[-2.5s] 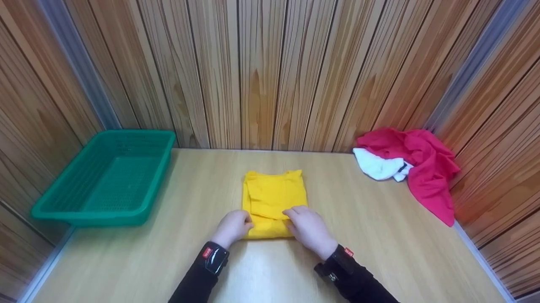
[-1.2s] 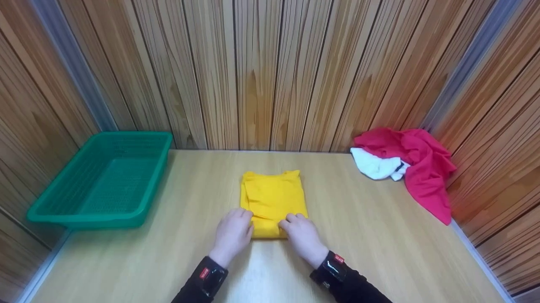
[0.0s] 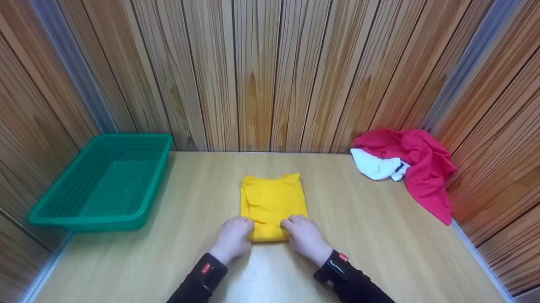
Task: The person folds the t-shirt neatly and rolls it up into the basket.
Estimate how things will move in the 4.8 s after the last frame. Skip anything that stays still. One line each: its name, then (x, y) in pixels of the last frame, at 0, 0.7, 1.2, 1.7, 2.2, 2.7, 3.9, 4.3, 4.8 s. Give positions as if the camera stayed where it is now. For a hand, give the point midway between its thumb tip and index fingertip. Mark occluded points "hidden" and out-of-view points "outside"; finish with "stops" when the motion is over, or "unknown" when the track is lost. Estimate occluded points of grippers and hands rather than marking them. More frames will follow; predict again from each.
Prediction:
yellow t-shirt: (273, 208) (272, 217) (273, 214) (272, 213) (271, 213) (272, 213) (273, 213) (272, 216) (273, 227)
left hand: (249, 238) (253, 249) (252, 238) (248, 234) (247, 235) (247, 234) (251, 232) (254, 237) (257, 245)

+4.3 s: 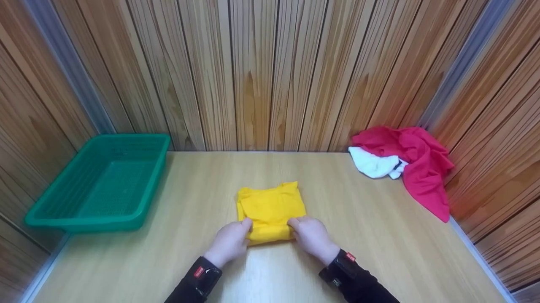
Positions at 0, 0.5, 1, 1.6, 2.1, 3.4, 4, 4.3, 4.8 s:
yellow t-shirt: (271, 215) (272, 226) (271, 224) (271, 223) (271, 223) (273, 222) (273, 230) stops
left hand: (253, 236) (256, 244) (256, 235) (256, 236) (256, 236) (250, 241) (252, 252) (255, 252) (253, 243)
right hand: (295, 230) (297, 235) (295, 228) (294, 224) (296, 237) (297, 236) (298, 241) (299, 241) (294, 228)

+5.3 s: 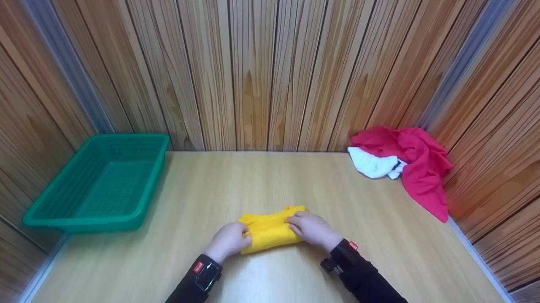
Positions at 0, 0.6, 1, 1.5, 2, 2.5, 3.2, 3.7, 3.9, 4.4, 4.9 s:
left hand: (251, 240) (250, 240) (250, 240) (254, 231) (251, 240) (252, 244) (255, 249) (252, 239) (251, 237) (251, 234) (259, 228)
right hand: (291, 225) (293, 232) (295, 231) (293, 230) (294, 231) (296, 233) (297, 237) (292, 227) (292, 226) stops

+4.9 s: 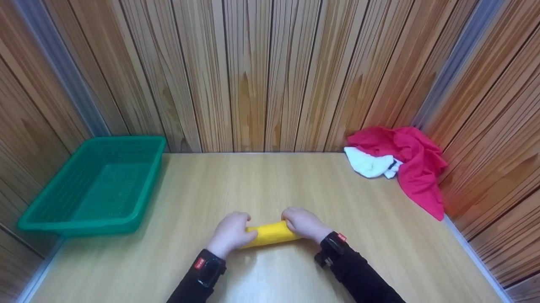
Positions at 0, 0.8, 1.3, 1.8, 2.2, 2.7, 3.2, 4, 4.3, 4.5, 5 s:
yellow t-shirt: (268, 234) (270, 233) (271, 233) (271, 233) (270, 234) (270, 235) (250, 229) (180, 190) (153, 175) (141, 171) (125, 170)
left hand: (256, 229) (271, 241) (271, 240) (271, 239) (269, 242) (268, 243) (242, 242) (178, 207) (151, 193) (140, 187) (124, 183)
right hand: (289, 222) (289, 222) (290, 220) (291, 228) (292, 228) (291, 229) (316, 221) (338, 226) stops

